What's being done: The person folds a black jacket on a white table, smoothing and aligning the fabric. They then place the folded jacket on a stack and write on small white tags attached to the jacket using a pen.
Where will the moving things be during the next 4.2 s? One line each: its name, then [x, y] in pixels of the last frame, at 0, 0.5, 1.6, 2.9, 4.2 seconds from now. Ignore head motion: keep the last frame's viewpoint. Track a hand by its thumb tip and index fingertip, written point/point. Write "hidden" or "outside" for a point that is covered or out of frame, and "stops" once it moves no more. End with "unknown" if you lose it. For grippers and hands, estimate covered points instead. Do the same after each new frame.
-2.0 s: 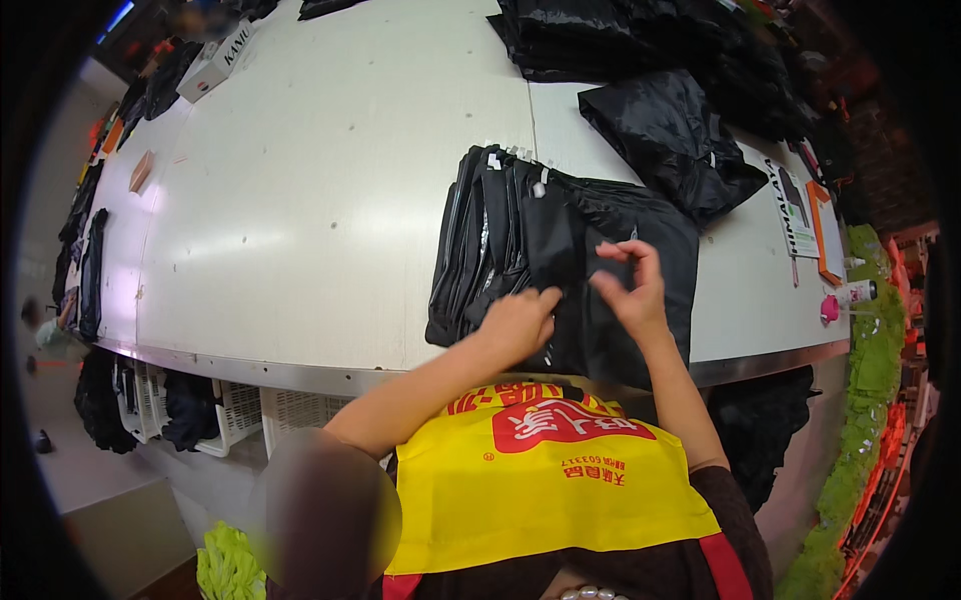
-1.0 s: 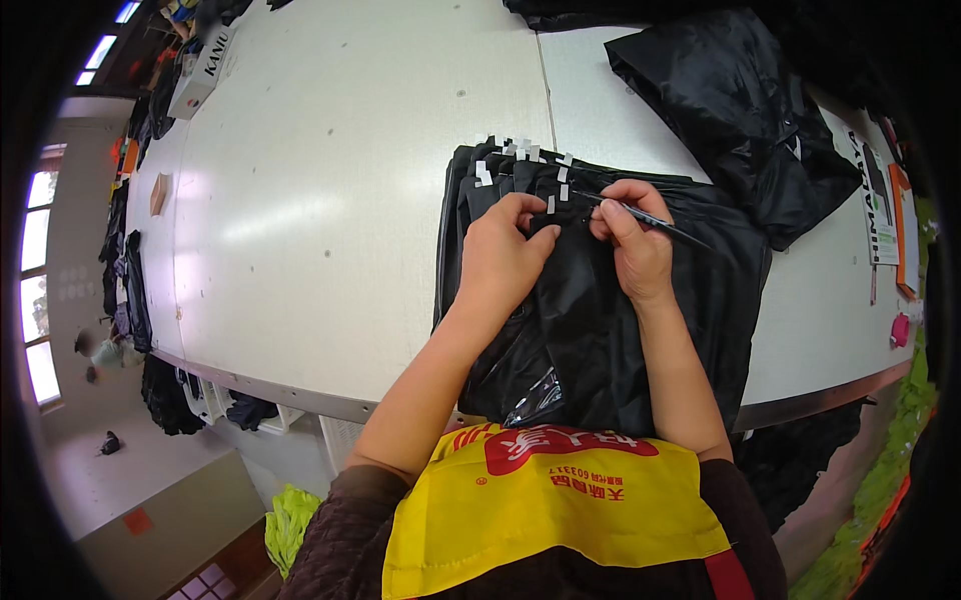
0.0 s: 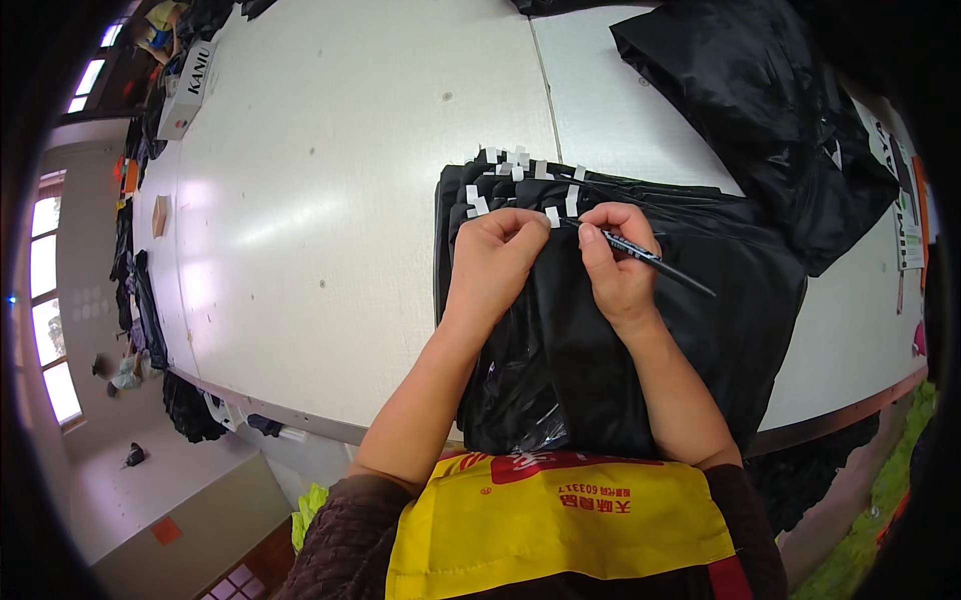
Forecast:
black marker pen: [643, 256] [638, 263] [697, 227] [657, 250] [680, 222]
left hand: [539, 223]/[543, 229] [544, 226]/[547, 229] [622, 393]/[639, 375] [565, 206]/[549, 206] [603, 249]/[593, 237]
right hand: [579, 228]/[587, 220] [576, 232]/[585, 224] [660, 210]/[649, 202] [595, 222]/[604, 211] [626, 196]/[625, 187]

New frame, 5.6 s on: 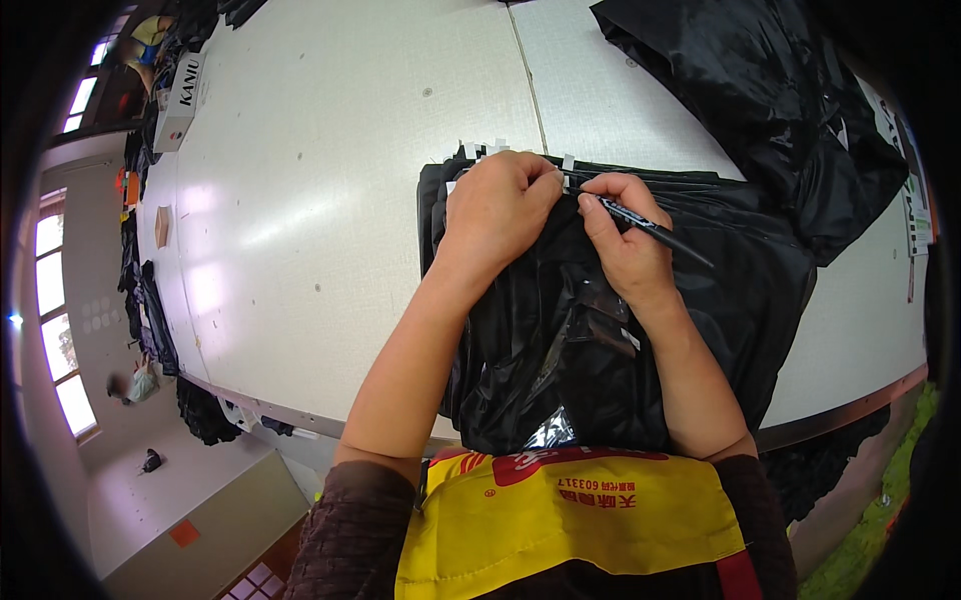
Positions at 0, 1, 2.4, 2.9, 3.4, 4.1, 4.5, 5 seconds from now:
black marker pen: [644, 225] [646, 215] [607, 205] [662, 176] [669, 198] [692, 198] stops
left hand: [555, 177]/[538, 181] [529, 186]/[503, 156] [512, 164]/[514, 170] [541, 215]/[555, 180] [589, 266]/[583, 235] [589, 192]/[582, 197] [561, 155]/[561, 177] [591, 213]/[564, 206]
right hand: [581, 201]/[588, 191] [585, 198]/[586, 179] [549, 184]/[553, 167] [617, 155]/[609, 139] [609, 183]/[608, 178] [641, 179]/[632, 173] stops

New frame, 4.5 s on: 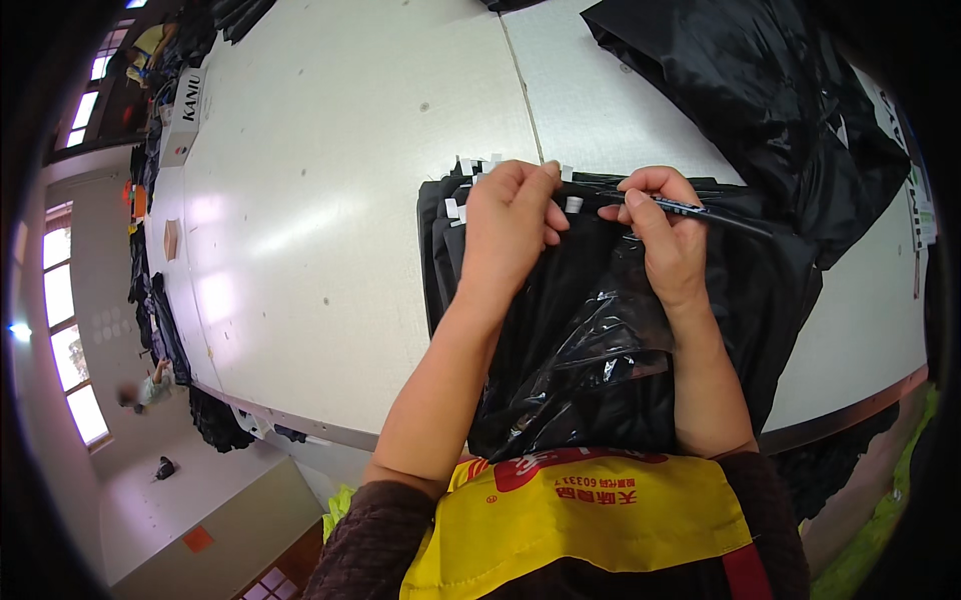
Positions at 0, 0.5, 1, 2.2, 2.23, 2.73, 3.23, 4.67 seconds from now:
black marker pen: [685, 210] [685, 208] [700, 200] [697, 197] [697, 197] [650, 245] [638, 258] [636, 232]
left hand: [555, 168]/[557, 190] [588, 225]/[561, 218] [607, 238]/[576, 211] [607, 277]/[596, 248] [605, 276]/[591, 246] [554, 211]/[557, 216] [545, 214]/[557, 221] [546, 253]/[523, 225]
right hand: [627, 196]/[622, 189] [631, 193]/[624, 185] [655, 178]/[641, 173] [656, 182]/[638, 176] [656, 182]/[639, 176] [591, 229]/[591, 213] [581, 236]/[584, 217] [577, 227]/[577, 212]

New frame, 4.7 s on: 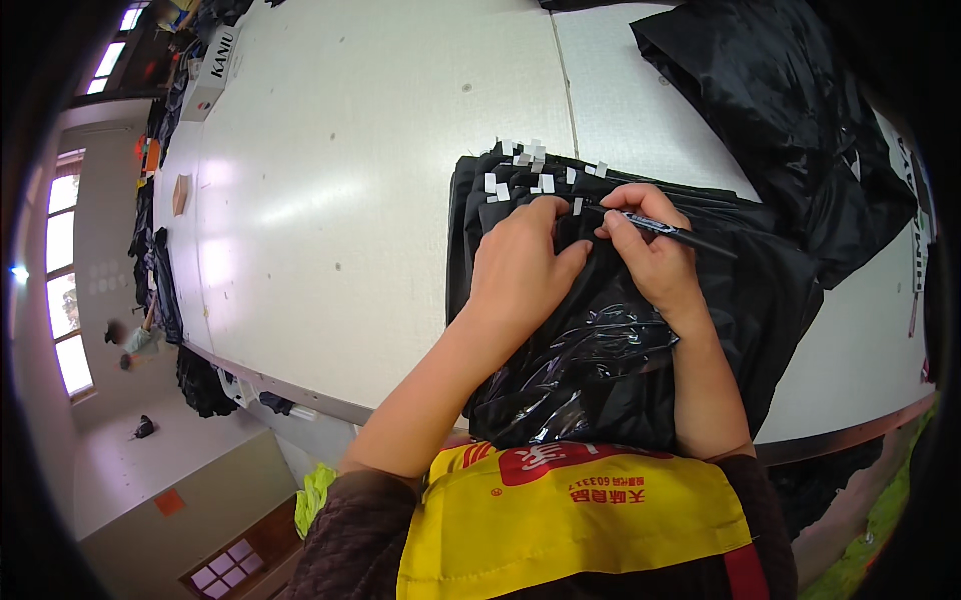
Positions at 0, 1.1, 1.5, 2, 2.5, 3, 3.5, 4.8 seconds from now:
black marker pen: [661, 229] [660, 234] [704, 222] [640, 202] [645, 207] [642, 220] [634, 224] [689, 164]
left hand: [573, 238]/[554, 210] [569, 203]/[562, 211] [635, 335]/[647, 314] [539, 215]/[525, 189] [541, 209]/[528, 194] [548, 186]/[542, 192] [544, 184]/[544, 190] [660, 356]/[670, 332]
right hand: [606, 218]/[608, 204] [603, 220]/[608, 208] [641, 203]/[638, 184] [589, 193]/[586, 178] [590, 195]/[588, 180] [588, 205]/[589, 185] [582, 210]/[584, 189] [637, 138]/[632, 132]

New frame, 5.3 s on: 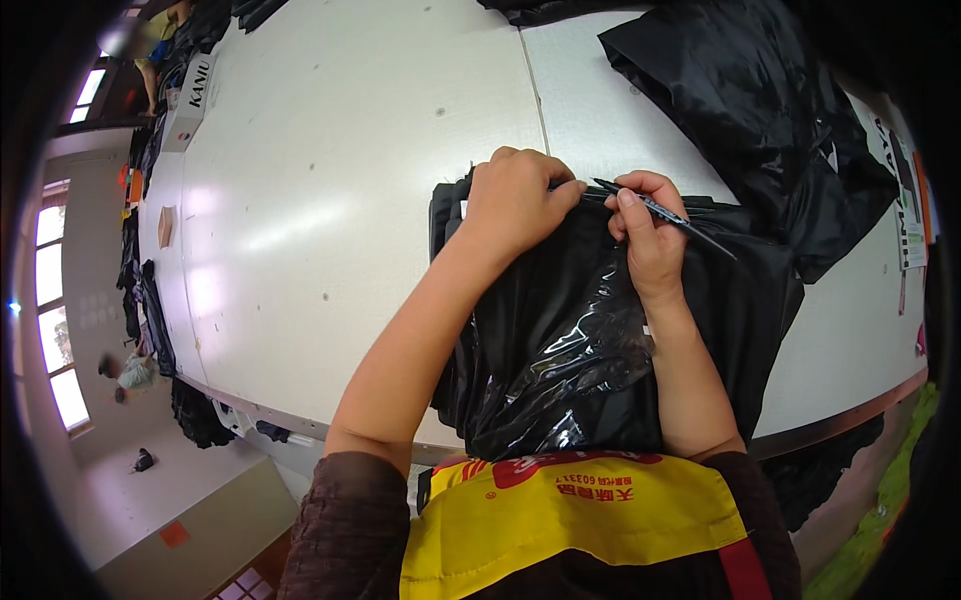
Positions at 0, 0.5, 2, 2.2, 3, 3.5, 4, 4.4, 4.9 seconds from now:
black marker pen: [665, 216] [655, 221] [644, 210] [643, 212] [626, 232] [672, 185] [656, 204] [656, 205] [627, 249]
left hand: [569, 185]/[558, 179] [569, 177]/[562, 185] [547, 211]/[531, 193] [548, 199]/[537, 189] [542, 188]/[536, 190] [599, 261]/[602, 245] [569, 231]/[557, 215] [542, 230]/[525, 203] [522, 255]/[490, 205]
right hand: [621, 194]/[619, 182] [605, 199]/[610, 190] [592, 198]/[588, 187] [588, 200]/[587, 188] [574, 213]/[580, 199] [664, 177]/[655, 163] [610, 190]/[604, 185] [612, 191]/[604, 186] [573, 237]/[574, 216]

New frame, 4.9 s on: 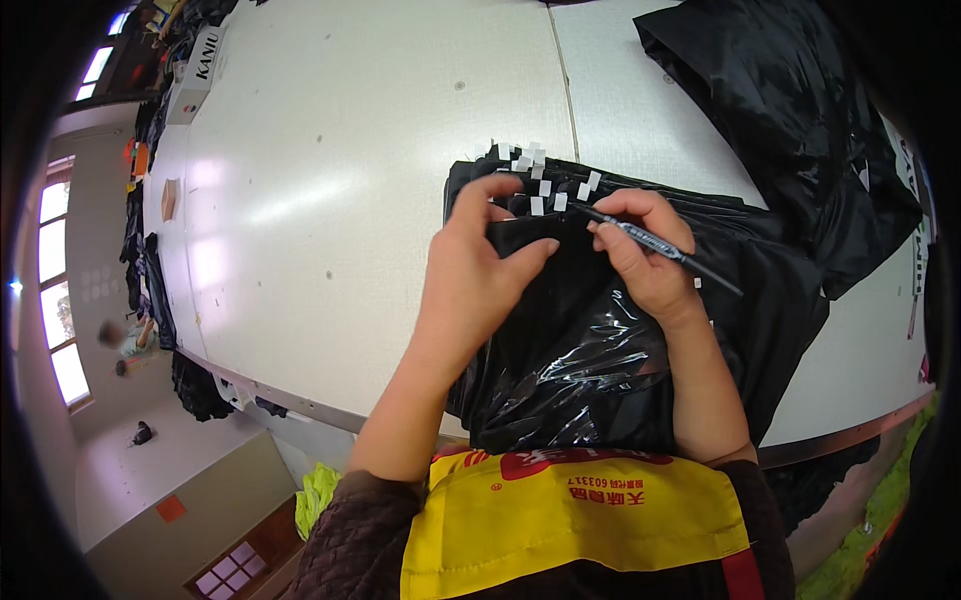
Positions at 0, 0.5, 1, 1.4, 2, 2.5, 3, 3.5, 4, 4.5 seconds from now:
black marker pen: [656, 246] [633, 264] [623, 274] [624, 269] [704, 219] [655, 225] [642, 243] [630, 256] [667, 234] [674, 222]
left hand: [542, 244]/[510, 188] [519, 215]/[519, 210] [518, 214]/[532, 212] [521, 215]/[534, 216] [624, 403]/[643, 384] [537, 238]/[514, 217] [538, 205]/[534, 208] [533, 202]/[537, 213] [551, 213]/[549, 215] [593, 283]/[592, 261]
right hand: [599, 229]/[602, 206] [570, 249]/[572, 220] [562, 253]/[569, 224] [566, 253]/[570, 226] [647, 204]/[640, 178] [596, 211]/[595, 192] [583, 229]/[586, 206] [572, 238]/[576, 214] [615, 212]/[614, 192] [617, 200]/[617, 187]

